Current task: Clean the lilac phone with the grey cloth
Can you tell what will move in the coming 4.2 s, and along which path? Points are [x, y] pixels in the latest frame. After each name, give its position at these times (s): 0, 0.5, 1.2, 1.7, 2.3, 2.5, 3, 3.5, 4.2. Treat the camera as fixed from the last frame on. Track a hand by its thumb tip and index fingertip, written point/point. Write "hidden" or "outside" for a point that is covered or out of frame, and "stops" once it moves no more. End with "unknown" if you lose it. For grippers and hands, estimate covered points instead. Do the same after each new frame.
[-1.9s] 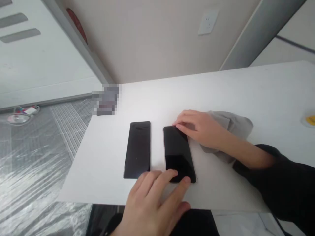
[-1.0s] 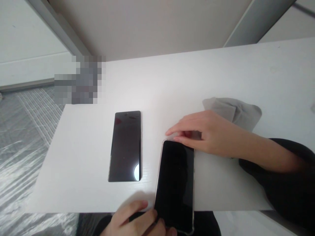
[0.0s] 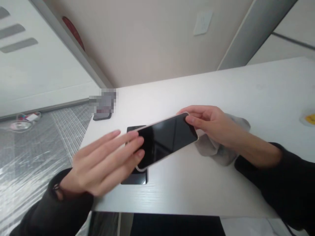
lilac phone: [165, 140] [171, 117] [169, 125] [165, 130] [163, 131] [164, 132] [163, 134] [161, 134] [159, 120]
clear phone case: [165, 141] [171, 118] [169, 126] [165, 131] [163, 132] [164, 132] [163, 135] [161, 135] [159, 121]
right hand: [182, 119]/[176, 118] [190, 102]/[182, 105] [186, 110]/[187, 120] [185, 122]/[173, 119] [188, 124]/[173, 121] [185, 125]/[174, 122] [185, 131]/[172, 127] [182, 132]/[172, 124] [181, 129]/[169, 108]

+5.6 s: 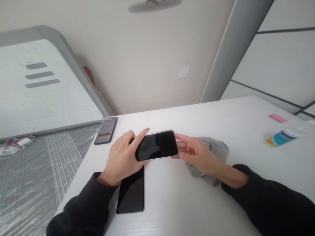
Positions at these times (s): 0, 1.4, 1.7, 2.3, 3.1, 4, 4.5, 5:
lilac phone: [157, 146] [158, 153] [153, 145] [123, 134] hidden [153, 161] [149, 152] [155, 146]
clear phone case: [157, 147] [160, 155] [164, 148] [172, 177] [157, 184] stops
grey cloth: [209, 159] [209, 159] [209, 159] [209, 159] [205, 160] [147, 141] [143, 157] [148, 163]
left hand: [143, 151]/[147, 130] [162, 173]/[154, 149] [157, 161]/[151, 133] [111, 127]/[136, 128] unknown
right hand: [172, 159]/[161, 135] [183, 157]/[166, 144] [178, 150]/[165, 141] [169, 152]/[162, 141] [201, 156]/[205, 152] [146, 154]/[141, 134] [142, 164]/[138, 136] [140, 165]/[138, 136]

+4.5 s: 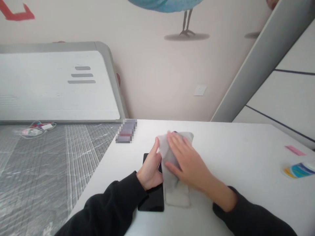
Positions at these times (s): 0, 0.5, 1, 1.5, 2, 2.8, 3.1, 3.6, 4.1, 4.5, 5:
lilac phone: [170, 156] [176, 152] [177, 145] [189, 149] [192, 154] [187, 148] [184, 145] [188, 150] [186, 150] [185, 147] [188, 146]
grey cloth: [175, 157] [178, 164] [186, 155] [202, 153] [202, 150] [198, 154] [200, 153] [201, 153] [206, 155] [204, 154] [202, 152]
left hand: [160, 138]/[182, 143] [162, 138]/[180, 142] [168, 134]/[179, 134] [200, 156]/[195, 139] [208, 172]/[188, 135] [190, 175]/[182, 130] [189, 173]/[177, 129] [188, 174]/[186, 135] [183, 167]/[197, 142] [180, 167]/[192, 149] [185, 165]/[191, 160]
right hand: [163, 166]/[164, 139] [162, 166]/[163, 140] [166, 161]/[173, 136] [197, 139]/[185, 134] [196, 133]/[186, 145] [191, 137]/[184, 135] [189, 139]/[181, 137] [192, 136]/[182, 136] [194, 145]/[186, 138] [195, 138]/[188, 137] [196, 136]/[189, 148]

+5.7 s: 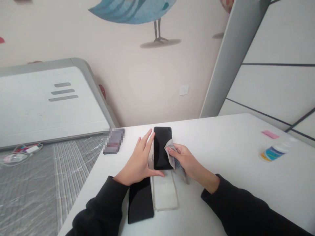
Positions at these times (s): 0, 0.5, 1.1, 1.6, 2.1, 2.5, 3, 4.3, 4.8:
lilac phone: [163, 148] [165, 152] [164, 150] [166, 152] [167, 153] [167, 154] [166, 152] [166, 151] [162, 149]
grey cloth: [174, 156] [175, 161] [173, 163] [172, 164] [171, 164] [172, 163] [172, 163] [171, 164] [169, 163]
left hand: [165, 177]/[157, 134] [168, 178]/[157, 135] [170, 176]/[155, 134] [171, 182]/[157, 136] [170, 183]/[160, 138] [171, 184]/[159, 137] [170, 180]/[156, 135] [170, 180]/[156, 136] [169, 175]/[153, 134]
right hand: [164, 147]/[167, 153] [167, 144]/[169, 153] [164, 151]/[162, 153] [164, 151]/[162, 151] [164, 149]/[163, 150] [169, 142]/[165, 148] [166, 148]/[165, 150] [162, 152]/[165, 156] [163, 155]/[162, 151]

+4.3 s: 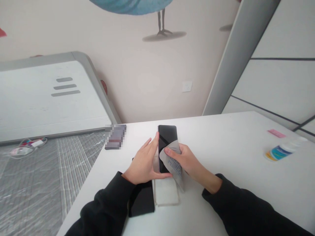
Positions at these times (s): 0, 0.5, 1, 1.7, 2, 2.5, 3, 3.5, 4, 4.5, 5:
lilac phone: [168, 149] [164, 147] [163, 145] [163, 145] [163, 145] [165, 144] [165, 143] [165, 142] [170, 144] [177, 155] [178, 154]
grey cloth: [172, 162] [171, 161] [168, 160] [169, 161] [169, 161] [171, 161] [171, 157] [172, 164] [171, 163] [188, 162] [170, 164]
left hand: [171, 178]/[158, 133] [171, 173]/[155, 131] [170, 170]/[152, 129] [170, 171]/[153, 130] [169, 169]/[152, 129] [170, 170]/[153, 130] [168, 167]/[156, 130] [164, 164]/[160, 131] [168, 172]/[168, 138] [170, 174]/[179, 150] [177, 182]/[175, 143]
right hand: [163, 149]/[166, 153] [165, 152]/[164, 149] [162, 156]/[161, 151] [162, 153]/[161, 155] [160, 158]/[160, 153] [163, 153]/[163, 152] [169, 142]/[171, 155] [164, 151]/[159, 148] [166, 156]/[164, 132] [183, 138]/[161, 144] [175, 139]/[164, 148]

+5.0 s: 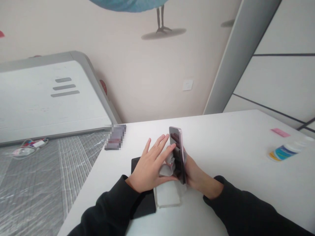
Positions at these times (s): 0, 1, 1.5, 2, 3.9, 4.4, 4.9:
lilac phone: [178, 155] [165, 170] [173, 185] [162, 177] [166, 162] [167, 181] [159, 143]
grey cloth: [170, 165] [180, 155] [181, 159] [178, 159] hidden [177, 169] [180, 155]
left hand: [177, 183]/[175, 143] [175, 184]/[163, 155] [181, 195]/[173, 175] [174, 185]/[159, 164] [171, 174]/[183, 172] [178, 195]/[167, 163] [161, 155]/[151, 128]
right hand: [175, 139]/[164, 148] [177, 137]/[169, 146] [177, 137]/[176, 156] [173, 140]/[168, 151] unknown

